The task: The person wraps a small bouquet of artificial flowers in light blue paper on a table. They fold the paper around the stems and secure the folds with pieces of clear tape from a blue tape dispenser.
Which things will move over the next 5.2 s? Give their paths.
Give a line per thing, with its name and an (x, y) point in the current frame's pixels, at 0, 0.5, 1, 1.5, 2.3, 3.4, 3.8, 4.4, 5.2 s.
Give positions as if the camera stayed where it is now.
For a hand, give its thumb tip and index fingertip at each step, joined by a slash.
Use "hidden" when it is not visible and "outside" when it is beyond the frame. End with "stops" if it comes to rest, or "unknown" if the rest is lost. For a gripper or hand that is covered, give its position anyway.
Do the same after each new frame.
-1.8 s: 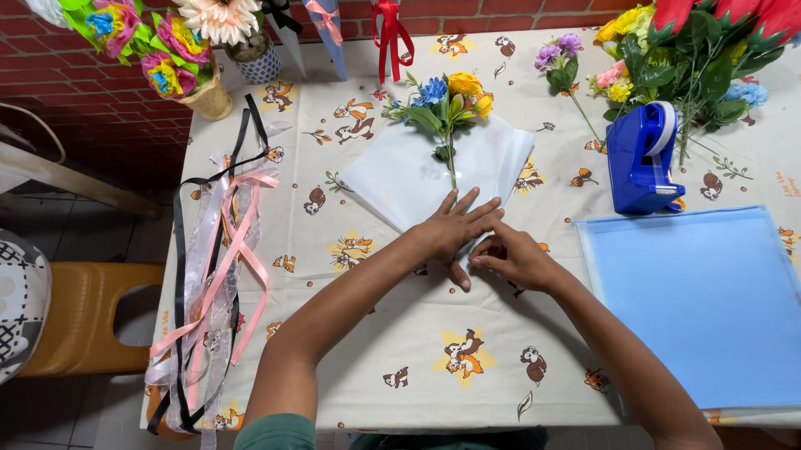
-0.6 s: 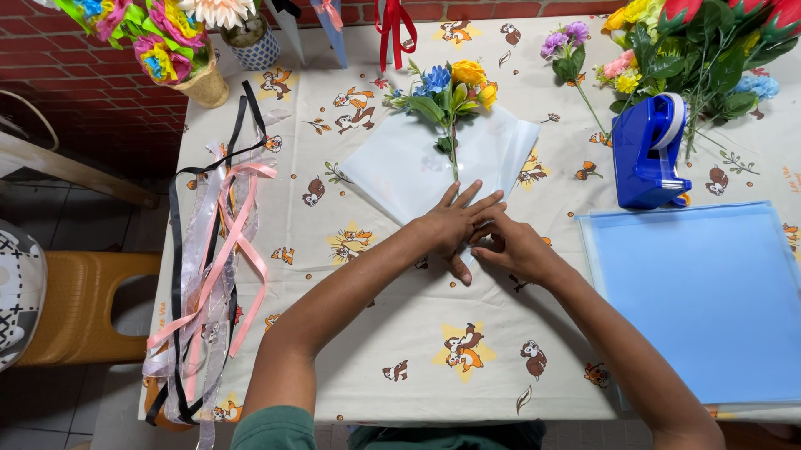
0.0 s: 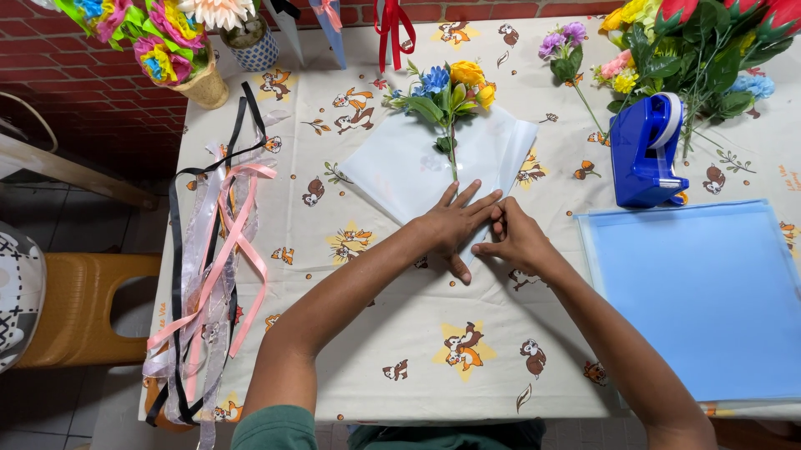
right hand: (478, 251)/(495, 223) (491, 265)/(477, 254) (481, 267)/(473, 255) (482, 268)/(473, 256) (484, 269)/(470, 245) (475, 279)/(471, 242) (476, 279)/(476, 249) stops

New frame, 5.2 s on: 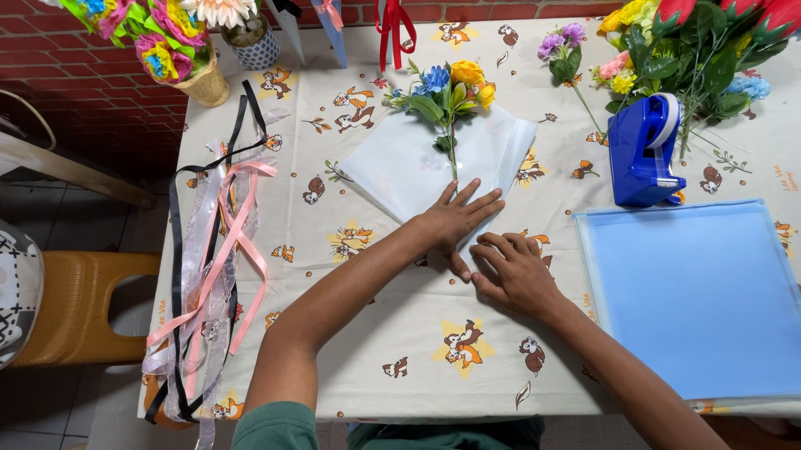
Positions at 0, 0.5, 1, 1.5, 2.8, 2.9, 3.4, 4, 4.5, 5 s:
left hand: (466, 288)/(502, 202) (465, 290)/(502, 203) (464, 288)/(501, 203) (467, 289)/(501, 202) (467, 288)/(503, 204) (464, 287)/(500, 209) (465, 284)/(475, 239) (470, 281)/(471, 250) (479, 275)/(474, 251) (479, 240)/(482, 232)
right hand: (474, 276)/(473, 251) (474, 276)/(468, 246) (470, 277)/(471, 247) (500, 248)/(490, 234) (506, 163)/(525, 137) (506, 163)/(525, 138) (507, 162)/(525, 138) (508, 164)/(525, 139) (489, 190)/(524, 139) (493, 190)/(525, 138)

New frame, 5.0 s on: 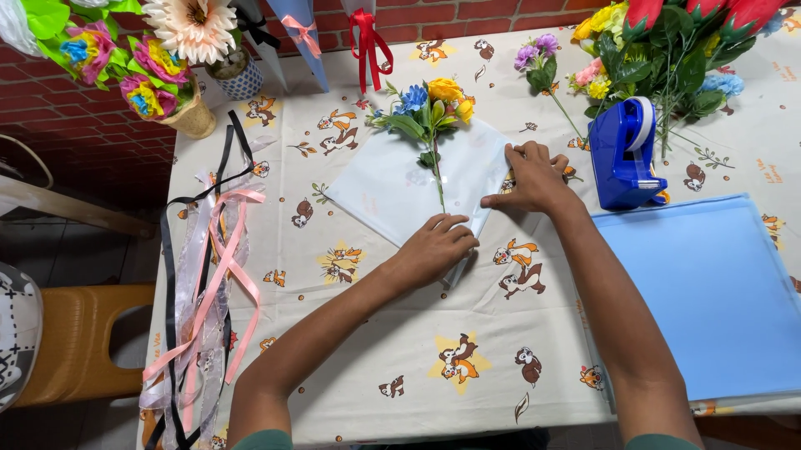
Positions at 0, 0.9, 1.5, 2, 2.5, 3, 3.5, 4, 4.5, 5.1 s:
left hand: (468, 254)/(470, 246) (479, 217)/(489, 177) (493, 206)/(493, 203) (497, 198)/(504, 192) (497, 192)/(511, 178) (496, 200)/(506, 193) (490, 212)/(496, 202) (491, 211)/(495, 204) (493, 210)/(500, 194) (490, 214)/(502, 192)
right hand: (478, 204)/(507, 151) (477, 205)/(506, 150) (506, 175)/(507, 151) (506, 177)/(508, 153) (542, 162)/(527, 129) (505, 178)/(528, 127) (497, 189)/(526, 133) (498, 187)/(524, 135) (534, 167)/(527, 132) (537, 160)/(528, 128)

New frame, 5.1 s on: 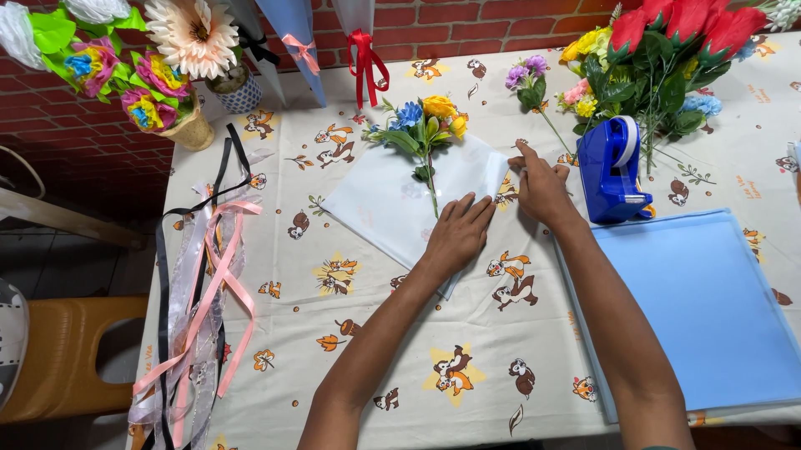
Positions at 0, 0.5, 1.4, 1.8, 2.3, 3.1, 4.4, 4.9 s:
piece of clear tape: hidden hidden hidden hidden (632, 199) (636, 208) (494, 159) (495, 156)
right hand: (527, 176)/(518, 145) (661, 151)/(655, 158) (627, 181)/(632, 192) (634, 183)/(631, 195) (628, 205)/(628, 213) (636, 213)/(634, 220) (499, 162)/(496, 154) (500, 158)/(497, 150)

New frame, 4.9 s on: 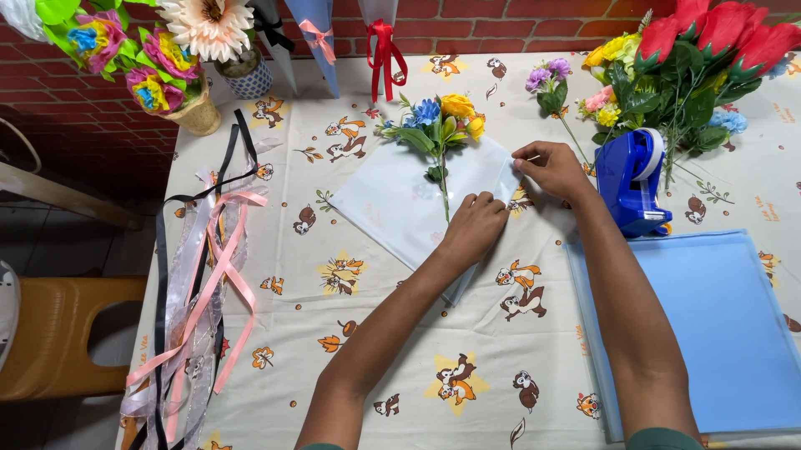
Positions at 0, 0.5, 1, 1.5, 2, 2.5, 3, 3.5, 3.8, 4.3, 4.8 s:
left hand: (494, 223)/(504, 216) (504, 209)/(514, 198) (504, 212)/(515, 194) stops
right hand: (518, 165)/(514, 156) (518, 164)/(515, 154) (514, 162)/(511, 153) (513, 158)/(510, 151) (509, 157)/(504, 147) (508, 161)/(501, 126) (507, 167)/(500, 129) (508, 166)/(507, 125) (509, 166)/(517, 127) (532, 149)/(530, 145) (517, 169)/(516, 161)

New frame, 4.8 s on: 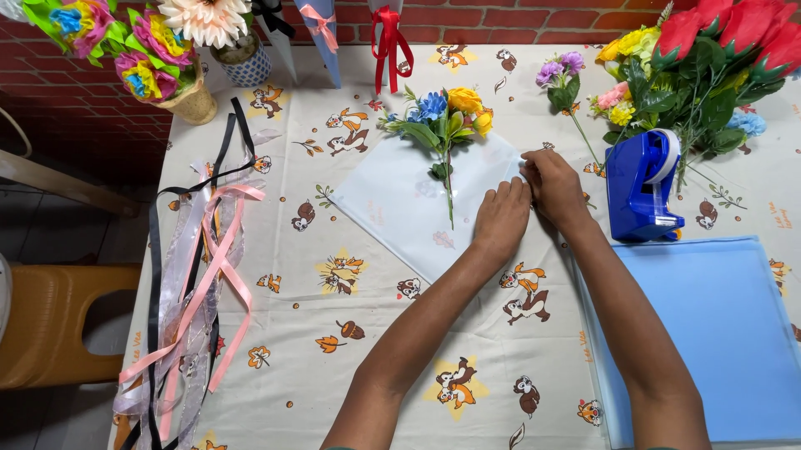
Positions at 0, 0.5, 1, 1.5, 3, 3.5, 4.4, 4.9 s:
right hand: (525, 168)/(524, 159) (526, 170)/(526, 154) (528, 177)/(527, 149) (527, 174)/(530, 148) (524, 174)/(512, 151) (523, 174)/(507, 152) (525, 176)/(514, 160) (526, 176)/(513, 151)

